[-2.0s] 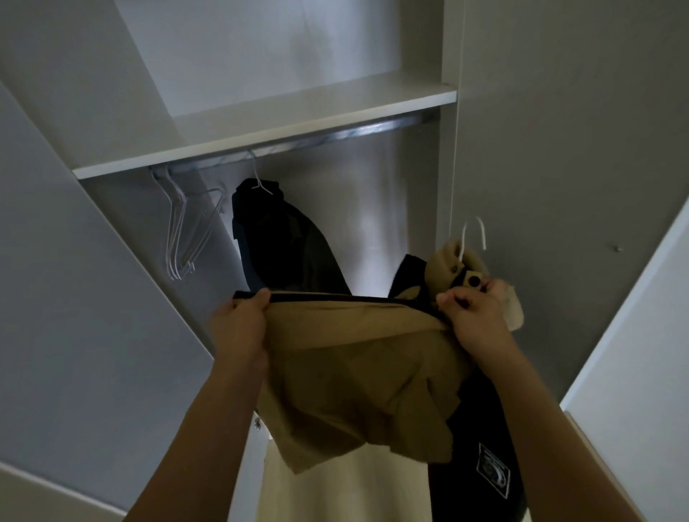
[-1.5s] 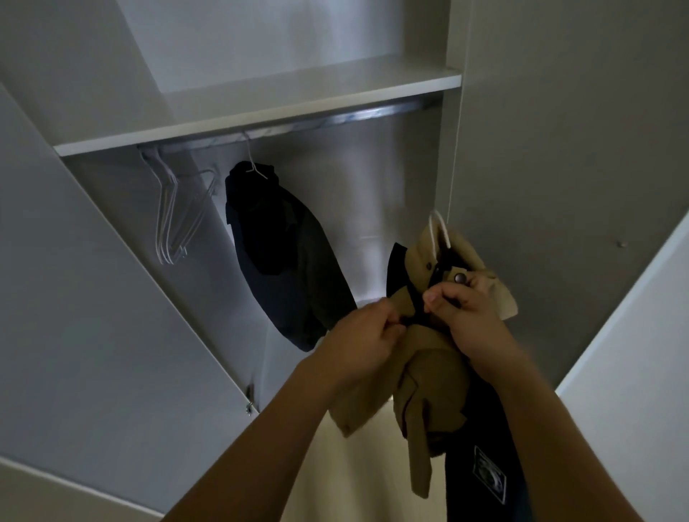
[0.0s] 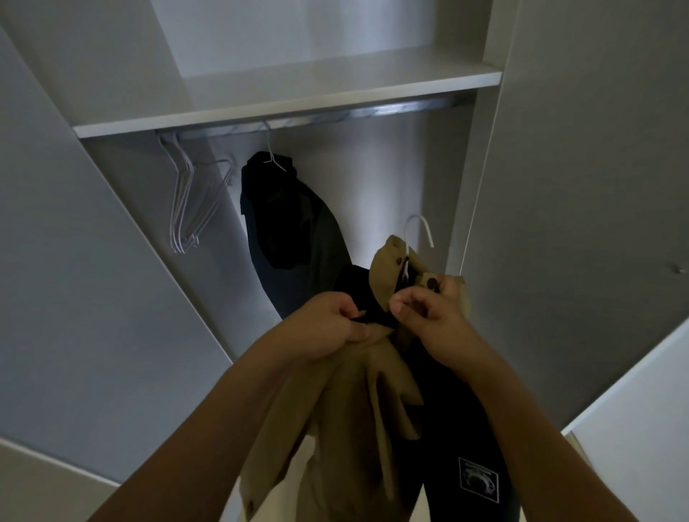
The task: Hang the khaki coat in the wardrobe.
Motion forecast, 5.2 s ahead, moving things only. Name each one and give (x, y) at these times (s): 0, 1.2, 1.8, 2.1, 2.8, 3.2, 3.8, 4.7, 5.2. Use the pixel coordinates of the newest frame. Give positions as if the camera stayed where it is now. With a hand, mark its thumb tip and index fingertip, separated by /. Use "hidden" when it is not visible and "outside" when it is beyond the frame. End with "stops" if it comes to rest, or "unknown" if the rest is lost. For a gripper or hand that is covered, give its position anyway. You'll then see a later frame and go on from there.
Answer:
khaki and black coat: (388, 404) (397, 391) (399, 396) (401, 371) (428, 402) (397, 383) (421, 351) (413, 392) (417, 385)
white wire hanger: (407, 253) (397, 253) (391, 263) (442, 242) (411, 258) (452, 234) (403, 244) (404, 285) (386, 273)
left hand: (370, 325)/(363, 326) (362, 311)/(366, 315) (362, 317)/(365, 324) (341, 330)/(340, 342) (397, 323)/(392, 335) (365, 354)/(348, 366) (394, 352)/(374, 370) (375, 350)/(367, 365) (373, 307)/(361, 290)
right hand: (390, 307)/(388, 309) (376, 297)/(372, 298) (384, 316)/(387, 323) (418, 294)/(418, 300) (400, 307)/(413, 315) (435, 264)/(443, 279) (418, 247)/(428, 259) (405, 282)/(392, 296) (396, 288)/(397, 298)

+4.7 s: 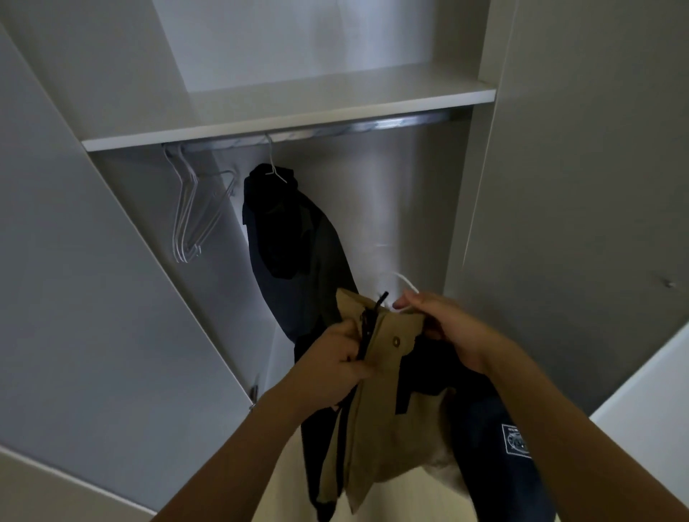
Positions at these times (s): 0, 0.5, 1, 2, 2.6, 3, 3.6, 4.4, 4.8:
khaki and black coat: (409, 404) (414, 396) (419, 411) (412, 402) (407, 376) (393, 364) (374, 364) (339, 333) (364, 311)
white wire hanger: (401, 296) (383, 283) (383, 302) (391, 294) (401, 263) (414, 253) (393, 234) (343, 213) (367, 191)
left hand: (372, 361)/(364, 376) (370, 318)/(358, 300) (375, 311)/(378, 319) (366, 312)/(369, 317) (326, 283)/(335, 294) (336, 296)/(329, 286) (334, 293)/(331, 300) (325, 276)/(328, 275) (363, 256)/(367, 250)
right hand: (401, 293)/(389, 307) (393, 299)/(394, 309) (383, 347)/(394, 350) (397, 323)/(396, 331) (389, 280)/(389, 278) (396, 266)/(404, 280) (378, 247)/(391, 260) (349, 224)/(338, 218) (372, 209)/(371, 215)

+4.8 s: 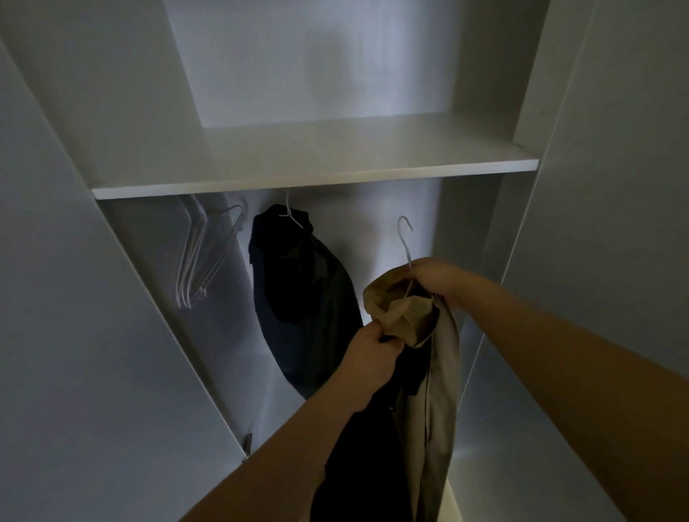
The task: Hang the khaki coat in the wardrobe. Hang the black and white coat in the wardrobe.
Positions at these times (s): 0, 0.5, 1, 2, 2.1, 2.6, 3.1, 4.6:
khaki and black coat: (404, 404) (420, 347) (381, 311) (337, 317) (342, 328) (360, 360) stops
white wire hanger: (410, 267) (397, 232) (346, 213) (323, 209) (323, 209) (323, 209) hidden hidden
left hand: (402, 336)/(408, 333) (404, 274)/(404, 265) (363, 254)/(359, 247) (336, 249)/(323, 238) (347, 257)/(340, 244) (433, 310)/(436, 293) outside unknown
right hand: (407, 278)/(403, 281) (410, 239)/(405, 246) (370, 220)/(366, 219) (361, 238)/(365, 237) (377, 247)/(381, 235) (481, 348)/(496, 320) outside unknown

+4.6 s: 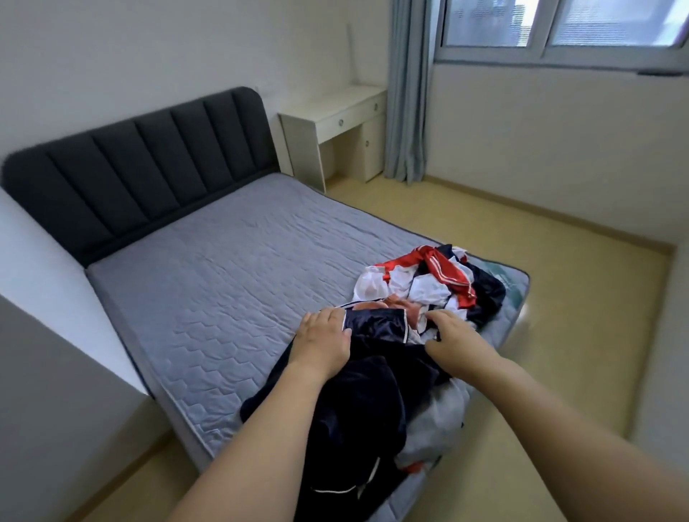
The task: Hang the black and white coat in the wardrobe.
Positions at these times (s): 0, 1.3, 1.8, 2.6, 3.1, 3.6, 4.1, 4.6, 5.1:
black and white coat: (452, 293) (437, 283) (442, 260) (474, 88) (421, 152) (222, 391) hidden hidden hidden
left hand: (348, 330)/(341, 316) (431, 290)/(420, 287) (442, 267)/(440, 271) (431, 93)/(419, 90) (279, 190)/(252, 194) outside unknown
right hand: (430, 341)/(423, 318) (442, 278)/(446, 266) (451, 258)/(445, 250) (390, 88)/(388, 83) unknown

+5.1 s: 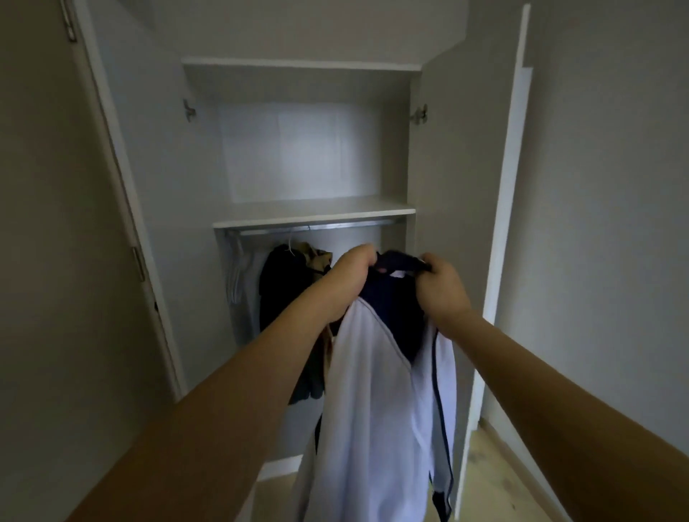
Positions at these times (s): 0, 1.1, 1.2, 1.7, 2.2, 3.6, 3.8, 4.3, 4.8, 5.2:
black and white coat: (382, 382) (294, 266) (287, 266) (285, 276) (321, 289) (389, 260) (390, 252) (411, 246) (387, 259) (379, 253)
white wire hanger: hidden hidden hidden (246, 270) (275, 272) (361, 215) (371, 199) (389, 189) (375, 219) (375, 210)
left hand: (376, 266)/(378, 273) (246, 270)/(242, 270) (241, 270)/(237, 271) (245, 259)/(243, 262) (268, 271)/(266, 274) (328, 232)/(326, 218) (353, 250)/(348, 235) (384, 253)/(387, 255) (326, 214)/(319, 221) (315, 205)/(311, 214)
right hand: (422, 278)/(407, 276) (288, 239)/(292, 236) (286, 241)/(289, 240) (289, 250)/(292, 250) (321, 253)/(322, 253) (372, 200)/(373, 199) (382, 184)/(386, 183) (404, 173)/(407, 181) (386, 201)/(399, 210) (391, 201)/(401, 204)

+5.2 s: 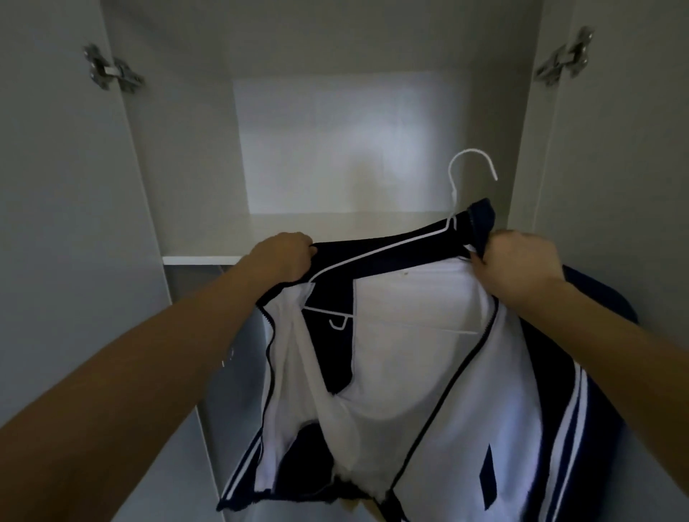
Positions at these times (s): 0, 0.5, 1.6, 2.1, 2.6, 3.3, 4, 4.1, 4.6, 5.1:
black and white coat: (431, 371) (419, 355) (439, 380) (431, 404) (420, 448) (429, 385) (416, 400) (415, 398) (407, 466) (407, 493)
white wire hanger: (431, 269) (422, 242) (458, 231) (478, 258) (445, 323) (523, 316) (520, 320) (523, 330) (543, 432) (545, 460)
left hand: (309, 247)/(303, 262) (385, 218)/(387, 225) (464, 395)/(432, 369) (363, 416)/(362, 418) (386, 330)/(392, 326) (379, 429)/(371, 408) (333, 431)/(340, 420) (327, 444)/(333, 422) (333, 424)/(352, 437) (326, 405)/(319, 382)
right hand: (471, 250)/(497, 266) (439, 257)/(426, 245) (429, 265)/(422, 272) (448, 298)/(457, 290) (407, 386)/(429, 342) (465, 319)/(480, 316) (463, 320)/(481, 315) (466, 328)/(482, 322) (480, 416)/(500, 412) (486, 449)/(542, 454)

